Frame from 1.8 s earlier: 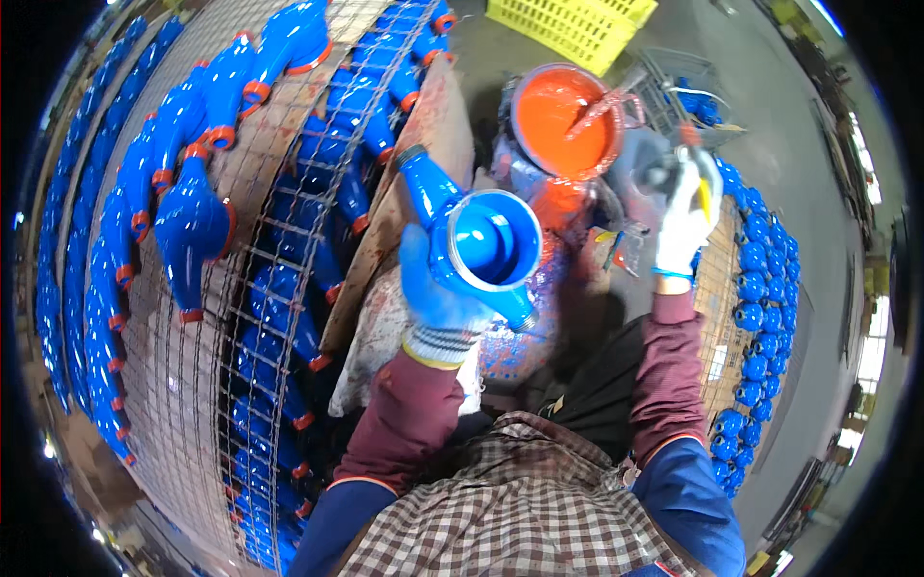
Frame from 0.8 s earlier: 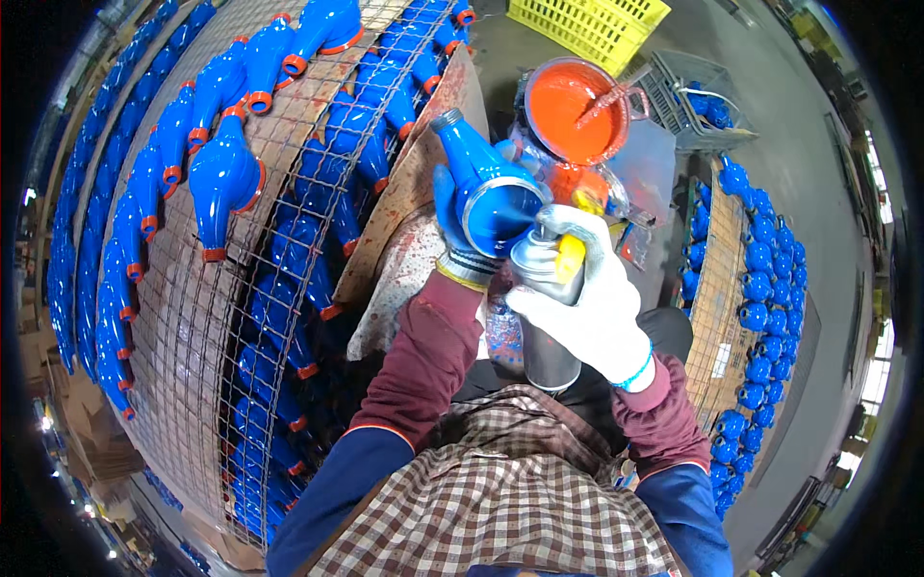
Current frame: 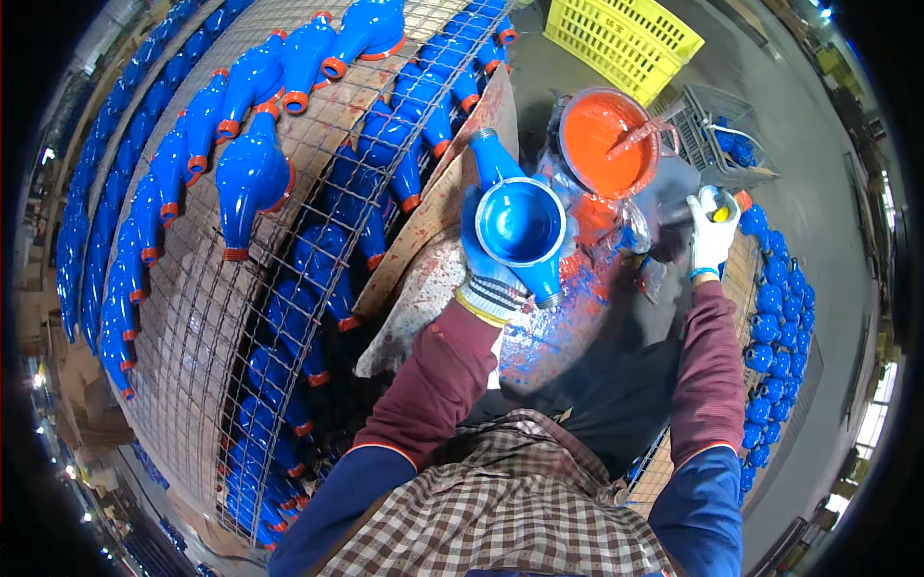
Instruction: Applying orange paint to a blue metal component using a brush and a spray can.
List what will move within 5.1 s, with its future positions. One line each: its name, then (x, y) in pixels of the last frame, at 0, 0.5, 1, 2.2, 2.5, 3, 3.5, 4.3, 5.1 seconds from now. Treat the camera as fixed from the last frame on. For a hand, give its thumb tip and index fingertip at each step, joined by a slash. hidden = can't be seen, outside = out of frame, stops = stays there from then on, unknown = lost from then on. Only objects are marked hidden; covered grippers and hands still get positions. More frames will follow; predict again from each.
blue metal valve housing: (515, 219) (554, 230) (561, 238) (546, 233) (538, 233) (543, 294) (604, 395) (579, 370) (599, 377)
yellow-handled paintbrush: (728, 209) (726, 200) (674, 246) (653, 201) (645, 196) (685, 290) (726, 355) (692, 405) (691, 286)
silver spray can: (690, 213) (690, 198) (627, 288) (697, 204) stops
left hand: (472, 188)/(543, 181) (498, 202)/(551, 191) (523, 193)/(591, 223) (525, 226)/(542, 198) (503, 217)/(531, 189) (554, 334)/(546, 259) (595, 411)/(618, 372) (529, 323)/(619, 340) (577, 403)/(611, 348)
right hand: (694, 197)/(726, 193) (685, 186)/(722, 185) (621, 319)/(636, 278) (664, 201)/(659, 195) (638, 187)/(634, 193) (716, 300)/(702, 286) (697, 336)/(711, 326) (687, 411)/(712, 404) (674, 305)/(672, 285)

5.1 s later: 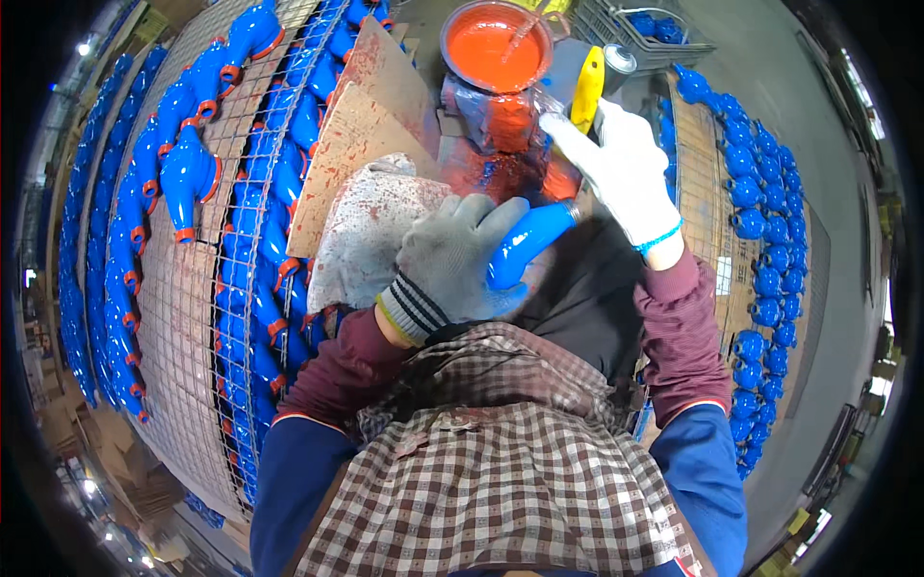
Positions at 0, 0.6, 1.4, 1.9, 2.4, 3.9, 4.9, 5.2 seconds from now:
blue metal valve housing: (523, 242) (508, 260) (545, 265) (550, 267) (525, 266) (516, 231) (496, 207) (470, 125)
yellow-handled paintbrush: (580, 115) (634, 190) (676, 164) (628, 160) (663, 230) (625, 300) (678, 229) (711, 170)
left hand: (514, 279)/(520, 205) (467, 243)/(511, 217) (536, 273)/(548, 211) (542, 280)/(556, 240) (510, 311)/(523, 210) (543, 270)/(513, 197) (511, 237)/(469, 190) (521, 204)/(469, 97)
right hand: (574, 143)/(555, 120) (642, 189)/(642, 176) (686, 151)/(678, 144) (594, 177)/(618, 165) (668, 231)/(677, 219) (528, 317)/(602, 284) (717, 232)/(698, 206) (717, 170)/(705, 149)

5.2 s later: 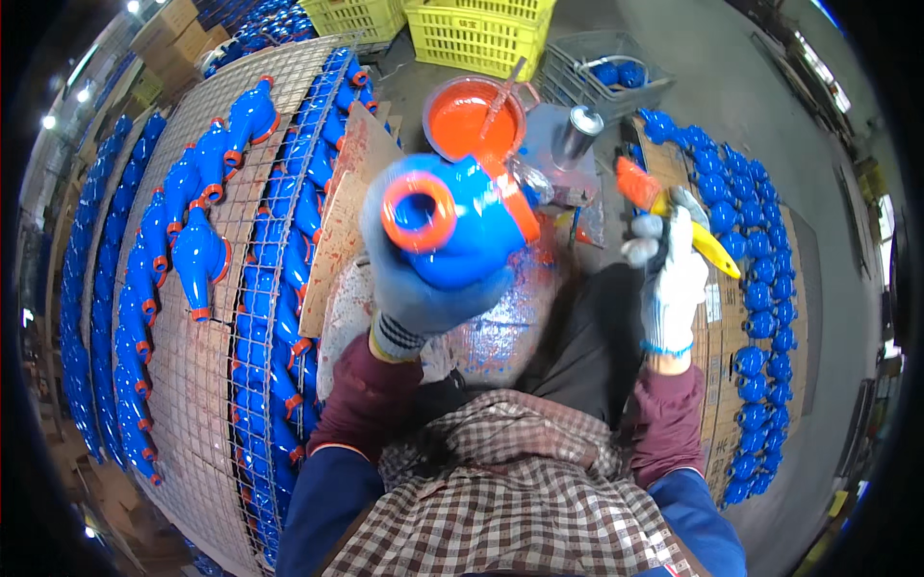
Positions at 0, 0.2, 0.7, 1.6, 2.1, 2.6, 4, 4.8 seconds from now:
blue metal valve housing: (459, 219) (452, 141) (443, 155) (442, 147) (437, 162) (452, 175) (470, 250) (524, 309)
yellow-handled paintbrush: (676, 216) (648, 139) (595, 119) (521, 224) (542, 191) (533, 159) (660, 222) (677, 293)
silver spray can: (577, 134) (577, 134) (566, 143) (481, 293) (487, 281) (508, 257) (576, 130) (576, 130)
left hand: (509, 282)/(456, 197) (487, 190)/(408, 110) (451, 167)/(398, 139) (465, 178)/(381, 139) (462, 192)/(382, 146) (474, 203)/(400, 152) (490, 273)/(430, 215) (536, 339)/(536, 313)
right hand: (680, 216)/(669, 198) (626, 134)/(637, 121) (554, 134)/(592, 106) (473, 318)/(474, 236) (471, 301)/(506, 173) (470, 274)/(505, 149) (691, 223)/(678, 210) (677, 290)/(681, 280)

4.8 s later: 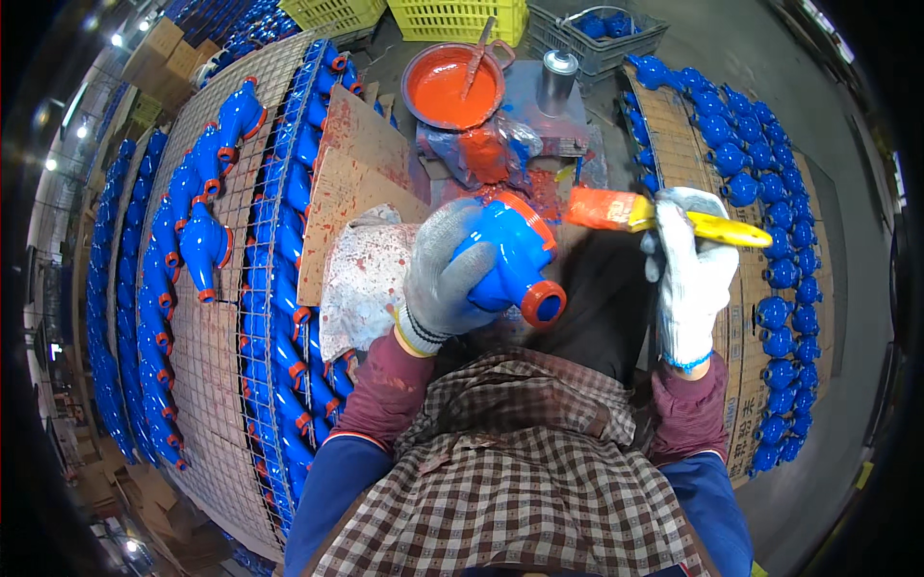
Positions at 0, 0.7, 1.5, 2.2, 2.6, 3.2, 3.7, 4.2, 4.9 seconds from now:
blue metal valve housing: (508, 257) (443, 233) (180, 285) hidden hidden (182, 300) stops
blue metal valve housing: (651, 72) (651, 72) (651, 72) (651, 72) (657, 73) (637, 167) (364, 187) (348, 162) (356, 172)
yellow-handled paintbrush: (657, 216) (593, 289) (663, 238) (637, 63) (639, 61) (719, 139) (527, 229) (530, 196) (502, 112)
left hand: (513, 281)/(493, 246) (488, 270)/(433, 206) (197, 299)/(168, 275) (144, 331)/(123, 324) (155, 326)/(146, 318) (562, 293)/(553, 242) (353, 205)/(404, 145) (343, 179)/(374, 144) (331, 193)/(371, 161)
right hand: (655, 212)/(661, 203) (595, 314)/(599, 297) (672, 256)/(687, 233) (615, 74)/(629, 60) (611, 70)/(628, 57) (698, 146)/(708, 142) (522, 263)/(531, 239) (529, 203)/(529, 190) (497, 110)/(502, 106)

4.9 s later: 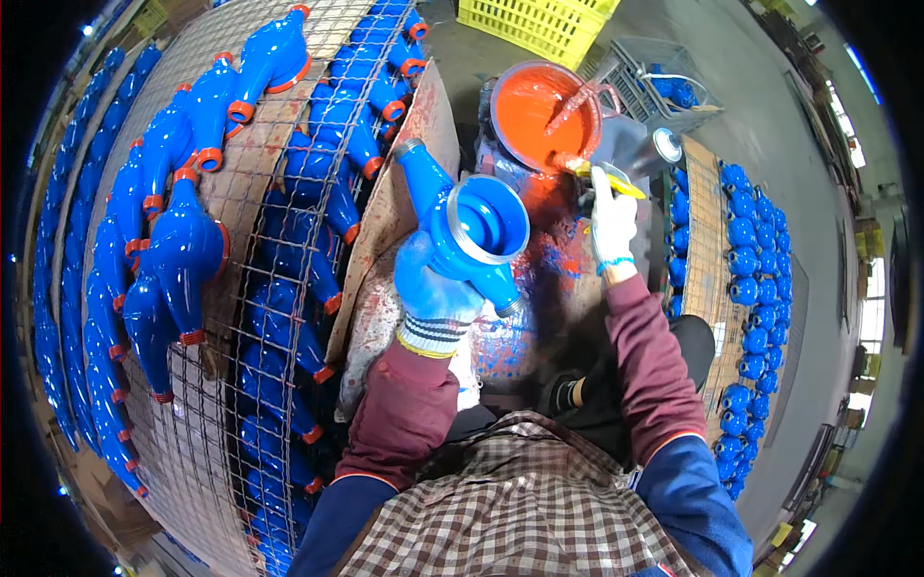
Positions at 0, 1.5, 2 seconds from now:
blue metal valve housing: (468, 228) (521, 231) (510, 221)
yellow-handled paintbrush: (599, 176) (611, 215) (682, 162)
silver spray can: (653, 151) (583, 268) (646, 180)
left hand: (404, 230)/(454, 191) (466, 188)/(528, 200) (450, 186)/(518, 193)
right hand: (598, 173)/(598, 166) (587, 309)/(580, 247) (636, 171)/(674, 138)

